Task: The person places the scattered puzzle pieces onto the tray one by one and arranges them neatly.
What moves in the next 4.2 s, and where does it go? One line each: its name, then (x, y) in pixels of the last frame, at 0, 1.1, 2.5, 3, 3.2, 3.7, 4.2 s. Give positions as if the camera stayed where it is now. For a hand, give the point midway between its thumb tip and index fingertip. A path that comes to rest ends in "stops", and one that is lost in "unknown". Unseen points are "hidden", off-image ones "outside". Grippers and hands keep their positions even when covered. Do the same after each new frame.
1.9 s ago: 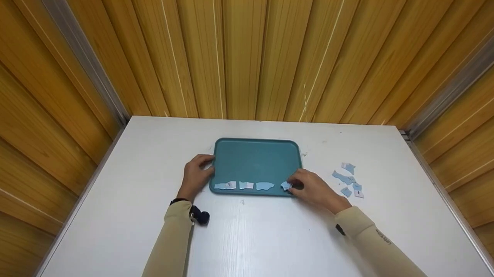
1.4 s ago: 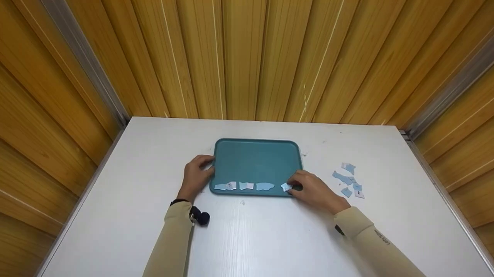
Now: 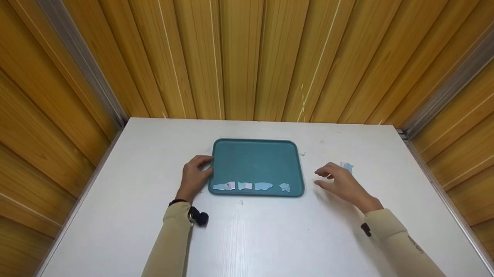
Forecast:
right hand: (320, 181) (348, 189) (349, 196) (350, 195) (349, 195) (348, 201) (344, 199)

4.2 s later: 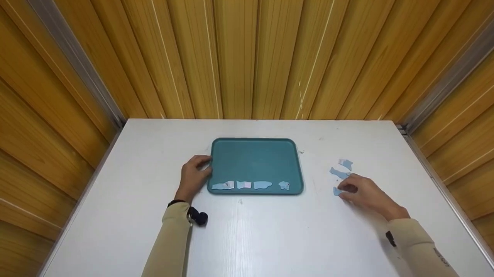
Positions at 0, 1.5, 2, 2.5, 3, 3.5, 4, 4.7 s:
small squarish blue puzzle piece: (338, 191) (325, 179) (309, 172) (296, 169) (283, 168) (274, 169) (261, 167) (248, 168)
right hand: (343, 196) (331, 183) (314, 176) (302, 174) (289, 173) (279, 174) (266, 172) (252, 172)

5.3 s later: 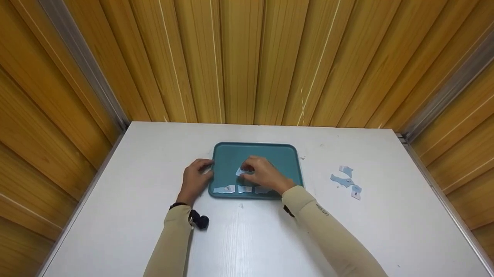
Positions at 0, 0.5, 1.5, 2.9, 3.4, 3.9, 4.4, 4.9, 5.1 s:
small squarish blue puzzle piece: (240, 172) (234, 174) (223, 180) stops
right hand: (244, 176) (238, 178) (228, 182) (243, 178) (264, 173) (284, 170) (301, 171) (313, 172) (318, 174)

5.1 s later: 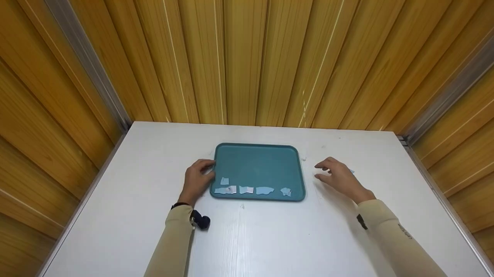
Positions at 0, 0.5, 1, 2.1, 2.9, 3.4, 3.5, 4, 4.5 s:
long blue puzzle piece: (344, 182) (344, 182) (344, 182) (340, 181) (341, 179) (338, 178) (336, 177) (324, 173) (308, 171)
right hand: (320, 175) (333, 177) (345, 181) (351, 187) (349, 186) (345, 184) (344, 184) (332, 180) (316, 177)

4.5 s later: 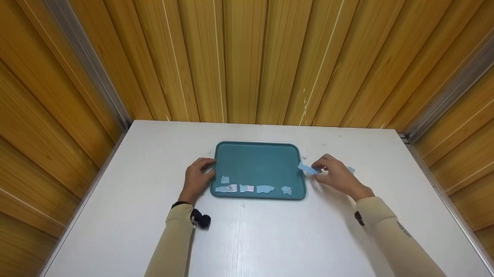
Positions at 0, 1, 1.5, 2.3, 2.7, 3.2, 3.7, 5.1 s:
long blue puzzle piece: (309, 169) (277, 171) (265, 172) (251, 177) (247, 178) stops
right hand: (317, 175) (285, 177) (273, 177) (258, 180) (254, 182) (252, 182) (250, 183) (279, 174)

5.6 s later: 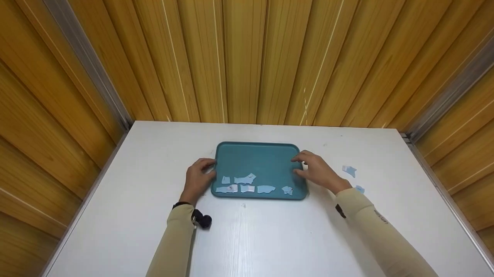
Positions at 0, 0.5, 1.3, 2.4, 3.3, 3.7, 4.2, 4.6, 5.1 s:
blue puzzle piece with pale end: (350, 170) (350, 170) hidden (349, 170) (349, 171) (347, 171) (340, 169) (329, 166) (312, 166)
right hand: (297, 170) (317, 169) (337, 170) (356, 173) (356, 177) (356, 176) (347, 173) (336, 170) (320, 170)

